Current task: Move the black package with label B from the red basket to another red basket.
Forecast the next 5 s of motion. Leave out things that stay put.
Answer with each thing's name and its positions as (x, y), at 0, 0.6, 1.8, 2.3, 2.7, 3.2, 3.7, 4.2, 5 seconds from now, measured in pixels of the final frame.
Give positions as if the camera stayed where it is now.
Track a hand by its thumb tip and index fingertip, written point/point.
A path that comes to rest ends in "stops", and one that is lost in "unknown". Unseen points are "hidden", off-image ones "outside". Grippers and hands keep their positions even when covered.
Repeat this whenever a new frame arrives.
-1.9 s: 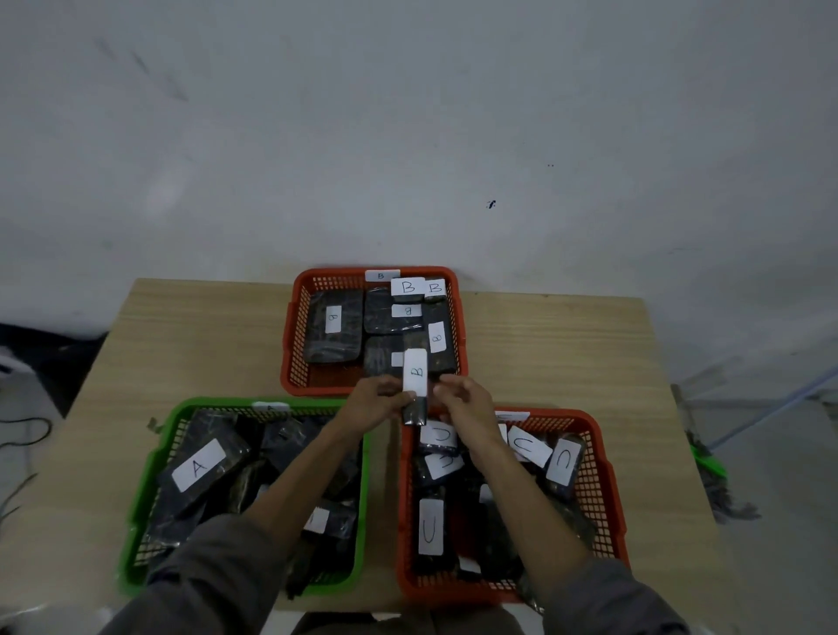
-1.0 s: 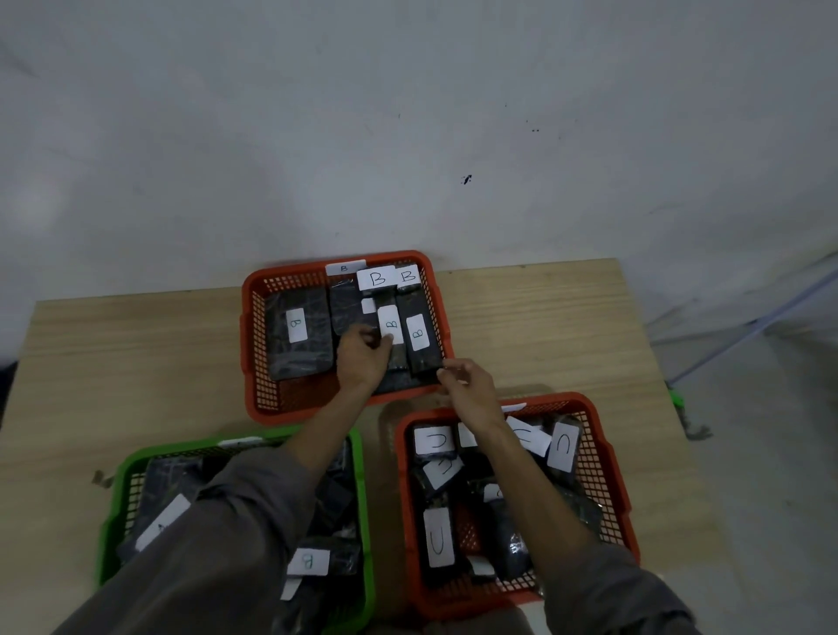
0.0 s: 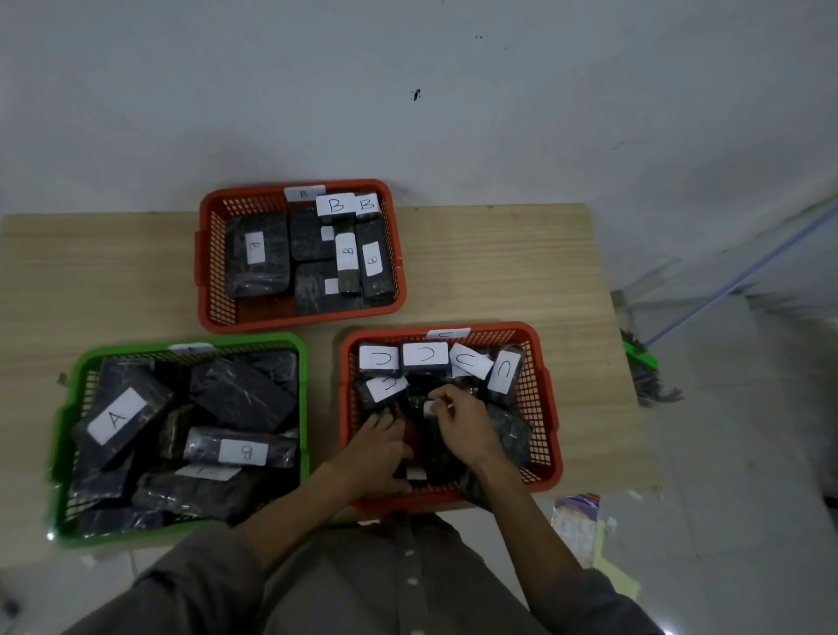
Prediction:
small black package labeled B: (416, 475) hidden (391, 428) (369, 395) (342, 322) (346, 303) stops
flat black package labeled B: (511, 433) (511, 433) (511, 433) (511, 433) (511, 433) (511, 433) (511, 433) (511, 433) (488, 470)
left hand: (409, 482)/(411, 453) (415, 468)/(417, 461) (380, 430)/(374, 412) (351, 393)/(350, 381) (321, 328)/(320, 317) (330, 297)/(332, 293) (333, 290)/(329, 283) (405, 378)/(404, 365) (465, 482)/(466, 415)
right hand: (437, 401)/(428, 396) (450, 431)/(437, 427) (402, 428)/(399, 413) (374, 411)/(371, 374) (353, 330)/(341, 302) (352, 297)/(354, 287) (362, 291)/(360, 282) (438, 370)/(433, 363) (470, 492)/(469, 431)

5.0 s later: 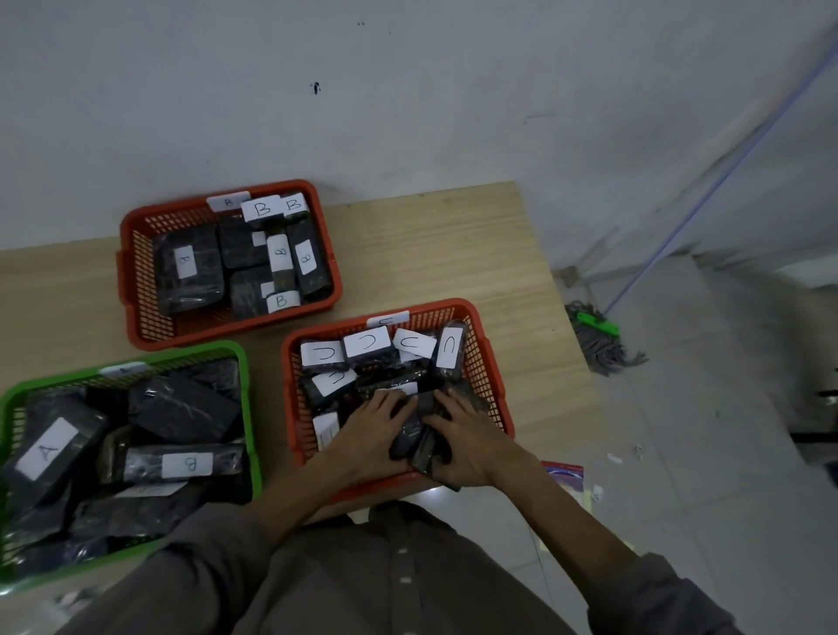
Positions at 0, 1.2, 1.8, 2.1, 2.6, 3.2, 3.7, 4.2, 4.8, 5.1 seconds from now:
flat black package labeled B: (443, 445) (399, 360) (277, 299) (232, 264) (246, 266) stops
large thick black package labeled B: (411, 432) (411, 432) (411, 432) (411, 432) (411, 432) (411, 432) (411, 432) (425, 430) (422, 429) (427, 414)
left hand: (419, 460)/(415, 396) (372, 368)/(377, 372) (262, 312)/(266, 310) (217, 274)/(218, 275) (226, 267)/(223, 274) (247, 272)/(243, 269) (389, 394)/(390, 383) (405, 425)/(402, 396) (412, 421)/(405, 394) (416, 437)/(413, 394)
right hand: (423, 468)/(419, 410) (421, 345)/(431, 326) (308, 315)/(309, 299) (262, 286)/(263, 277) (269, 278)/(268, 275) (312, 290)/(310, 284) (420, 362)/(417, 364) (433, 444)/(432, 392) (441, 455)/(432, 404) (437, 437)/(436, 394)

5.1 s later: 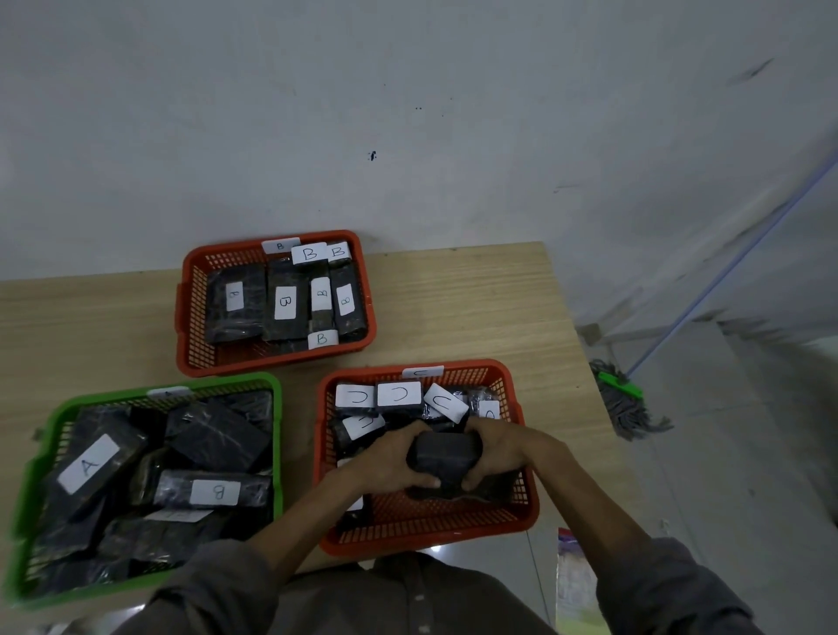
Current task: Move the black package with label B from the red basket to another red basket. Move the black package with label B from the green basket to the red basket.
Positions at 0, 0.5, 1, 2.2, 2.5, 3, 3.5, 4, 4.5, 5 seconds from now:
large thick black package labeled B: (452, 461) (447, 434) (426, 411) (227, 290) (227, 292) (224, 291) stops
left hand: (440, 484)/(439, 440) (430, 468)/(414, 413) (378, 382)/(385, 390) (188, 297)/(178, 302) (196, 299)/(177, 282) (208, 316)/(180, 298) (193, 390)/(193, 386) (226, 453)/(225, 444) (160, 507)/(165, 495) (150, 541)/(153, 520)
right hand: (462, 486)/(461, 441) (457, 412)/(460, 404) (457, 395)/(452, 373) (220, 289)/(245, 273) (223, 290)/(248, 273) (241, 289)/(247, 283) (232, 369)/(227, 368) (264, 452)/(261, 449) (188, 535)/(222, 491) (204, 531)/(210, 502)

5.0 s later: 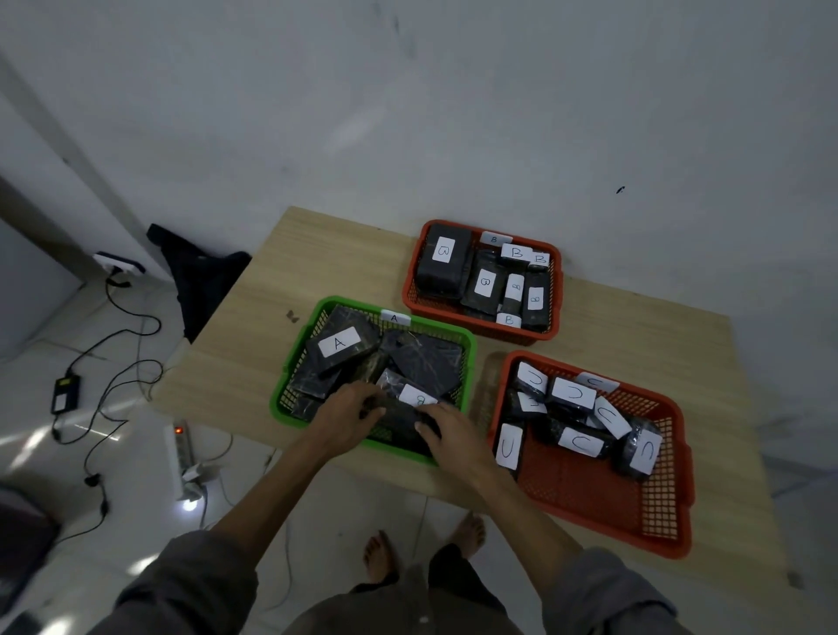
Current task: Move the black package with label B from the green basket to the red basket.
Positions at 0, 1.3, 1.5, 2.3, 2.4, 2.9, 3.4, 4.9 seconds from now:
long black package labeled B: (393, 419) (410, 357) (416, 355) (482, 295) (481, 285) (481, 261) stops
slim shiny black package labeled B: (414, 395) (414, 395) (414, 395) (414, 395) (414, 395) (414, 395) (414, 395) (423, 360)
left hand: (383, 408)/(383, 396) (395, 367)/(385, 360) (394, 350)/(391, 354) (468, 298)/(465, 305) (466, 290)/(466, 296) (473, 273)/(461, 265) (464, 277)/(460, 269) (410, 351)/(413, 330)
right hand: (418, 420)/(418, 404) (460, 343)/(445, 357) (465, 345)/(456, 356) (487, 308)/(496, 299) (493, 297)/(500, 289) (485, 268)/(492, 264) (492, 266)/(496, 267) (422, 383)/(434, 350)

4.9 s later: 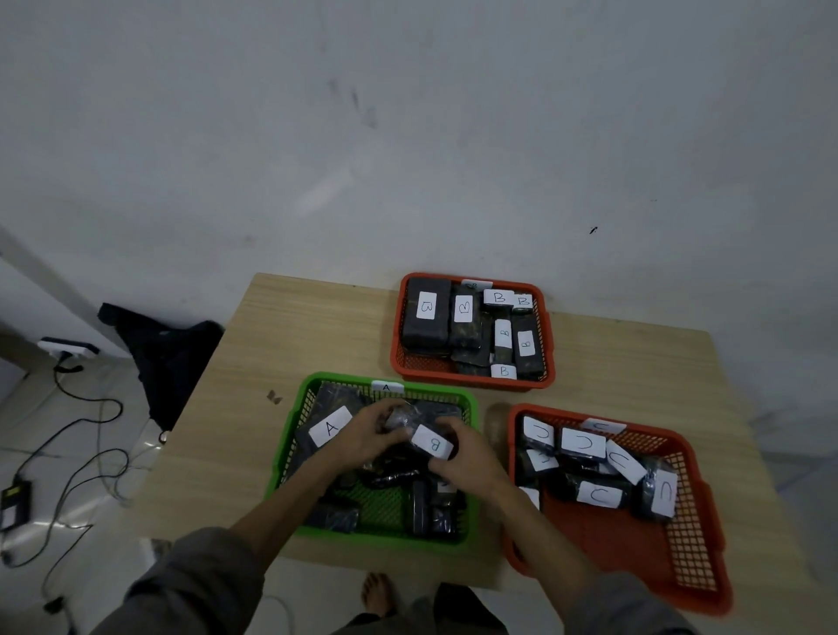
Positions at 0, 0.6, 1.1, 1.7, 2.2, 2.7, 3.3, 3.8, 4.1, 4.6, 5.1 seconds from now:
slim shiny black package labeled B: (426, 436) (484, 374) (506, 336) (490, 330) stops
flat black package labeled A: (437, 437) (437, 437) (437, 437) (437, 437) (437, 437) (437, 437) (418, 406) (398, 427) (375, 420) (428, 394) (437, 420)
left hand: (411, 431)/(410, 405) (470, 398)/(454, 390) (459, 372)/(458, 368) (458, 358)/(459, 354) (435, 372)/(433, 364) (337, 439)/(333, 422) (368, 443)/(366, 423) (364, 423)/(359, 403) (339, 416)/(339, 410) (378, 406)/(380, 396) (367, 403)/(380, 394)
right hand: (429, 463)/(435, 422) (483, 382)/(490, 376) (513, 338)/(517, 333) (496, 330)/(495, 330) (455, 326)/(452, 325) (395, 430)/(397, 421) (425, 418)/(425, 396) (408, 408)/(401, 402) (420, 392)/(410, 402) (446, 390)/(447, 383) (455, 412)/(462, 411)

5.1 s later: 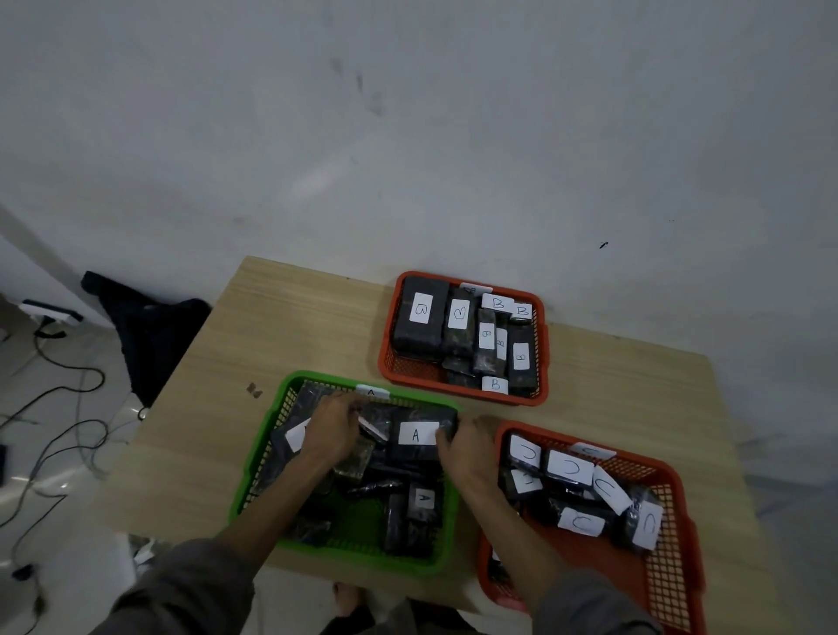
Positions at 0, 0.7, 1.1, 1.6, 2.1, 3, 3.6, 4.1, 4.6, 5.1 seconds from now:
small thin black package labeled B: (373, 426) (364, 415) (373, 403) (398, 404) (469, 398) (503, 331) (509, 325) (505, 332) stops
small black package labeled A: (423, 503) (423, 503) (423, 503) (423, 503) (423, 503) (423, 503) (423, 503) (423, 503) (419, 471) (415, 438)
left hand: (349, 410)/(364, 401) (320, 407)/(332, 404) (357, 385)/(356, 389) (380, 395)/(390, 392) (457, 406)/(450, 406) (487, 361)/(485, 353) (450, 365)/(448, 362) (388, 444)/(386, 429) (379, 491)/(388, 470) (366, 495)/(368, 472)
right hand: (440, 427)/(448, 426) (361, 427)/(378, 432) (384, 411)/(381, 406) (418, 407)/(423, 390) (470, 395)/(477, 392) (510, 324)/(508, 327) (509, 328)/(506, 331) (424, 435)/(424, 437) (434, 519)/(415, 481) (431, 460)/(421, 433)

